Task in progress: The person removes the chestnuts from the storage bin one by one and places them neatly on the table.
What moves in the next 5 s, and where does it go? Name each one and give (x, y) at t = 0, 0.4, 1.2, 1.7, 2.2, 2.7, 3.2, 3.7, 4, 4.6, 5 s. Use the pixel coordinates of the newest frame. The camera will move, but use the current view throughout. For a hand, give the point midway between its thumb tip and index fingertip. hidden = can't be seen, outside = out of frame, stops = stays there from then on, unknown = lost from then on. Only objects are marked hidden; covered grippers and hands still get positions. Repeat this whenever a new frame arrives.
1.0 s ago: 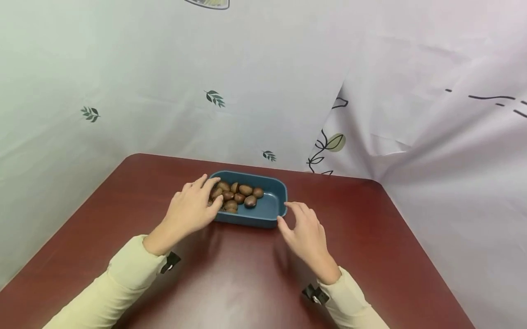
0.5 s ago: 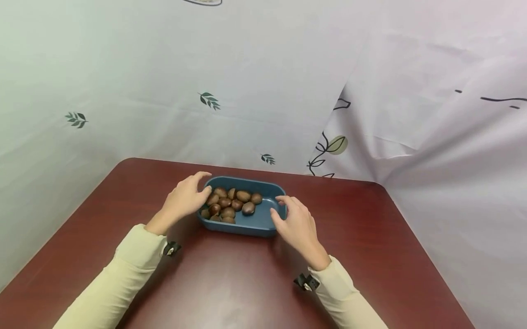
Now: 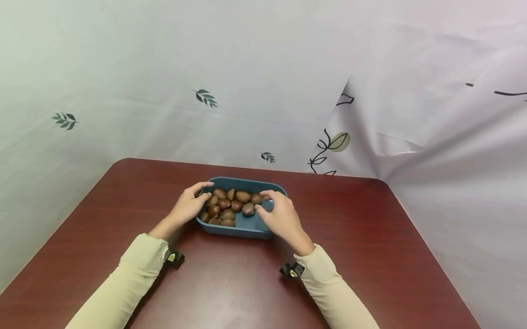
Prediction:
brown chestnut: (248, 209) (248, 209) (248, 208) (249, 205) (281, 196) (303, 202) (301, 208) stops
right hand: (253, 201) (246, 201) (240, 210) (241, 209) (274, 198) (299, 203) (296, 210) (300, 206) (295, 195) (236, 205) (222, 220)

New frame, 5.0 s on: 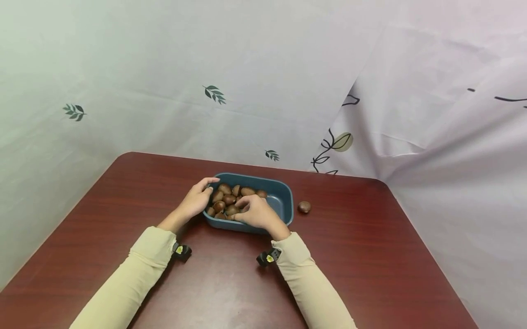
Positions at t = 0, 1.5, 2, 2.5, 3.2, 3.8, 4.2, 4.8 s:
brown chestnut: (233, 218) (263, 196) (304, 194) (317, 203) (316, 206) stops
right hand: (228, 215) (260, 198) (302, 194) (314, 202) (314, 205) (310, 194) (261, 194) (226, 209)

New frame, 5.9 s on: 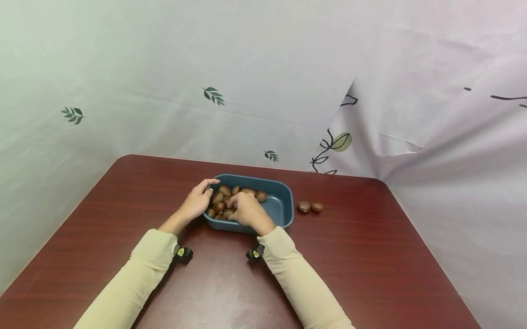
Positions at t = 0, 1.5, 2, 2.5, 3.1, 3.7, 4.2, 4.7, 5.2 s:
brown chestnut: (230, 214) (245, 204) (316, 193) (329, 205) (327, 209) stops
right hand: (222, 215) (244, 205) (313, 195) (329, 205) (327, 209) (294, 189) (233, 201) (219, 214) (216, 218)

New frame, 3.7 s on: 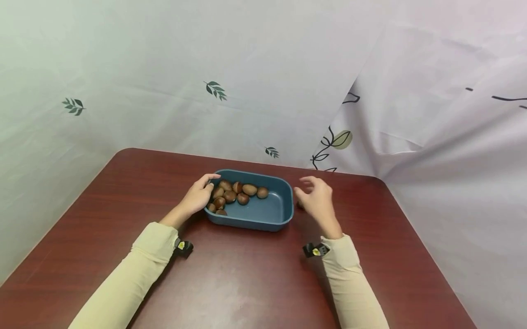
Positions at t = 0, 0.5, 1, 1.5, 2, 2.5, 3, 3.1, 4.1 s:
brown chestnut: (221, 212) (221, 212) (221, 212) (221, 212) (221, 212) (219, 210) (225, 210) (234, 206) (340, 202)
right hand: (294, 185) (234, 197) (219, 209) (217, 213) (215, 214) (213, 213) (219, 211) (228, 207) (341, 200)

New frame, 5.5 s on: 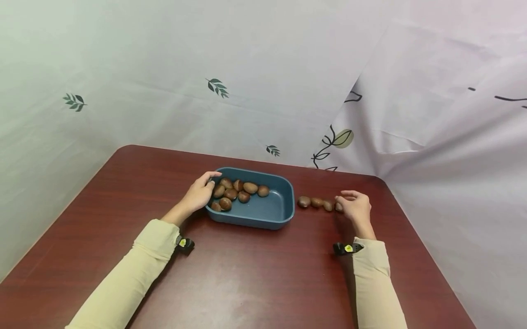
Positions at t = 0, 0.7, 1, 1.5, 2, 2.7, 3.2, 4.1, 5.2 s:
brown chestnut: (225, 204) (225, 204) (225, 204) (225, 203) (225, 206) (226, 206) (255, 192) (352, 205) (352, 208)
right hand: (337, 196) (249, 196) (227, 203) (217, 204) (216, 207) (218, 205) (249, 194) (352, 202) (351, 207)

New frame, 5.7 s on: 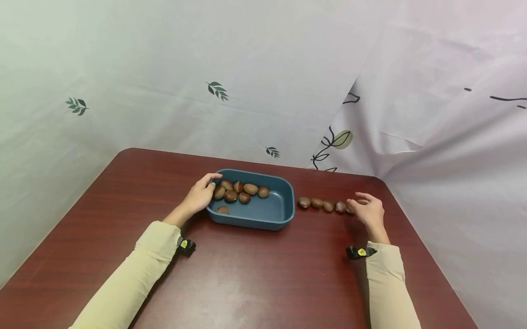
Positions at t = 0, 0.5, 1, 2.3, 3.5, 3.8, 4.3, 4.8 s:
brown chestnut: (223, 210) (223, 210) (223, 210) (221, 208) (283, 189) (304, 202) (305, 214) (306, 214)
right hand: (350, 197) (295, 184) (239, 197) (212, 212) (281, 189) (305, 202) (303, 214) (306, 214)

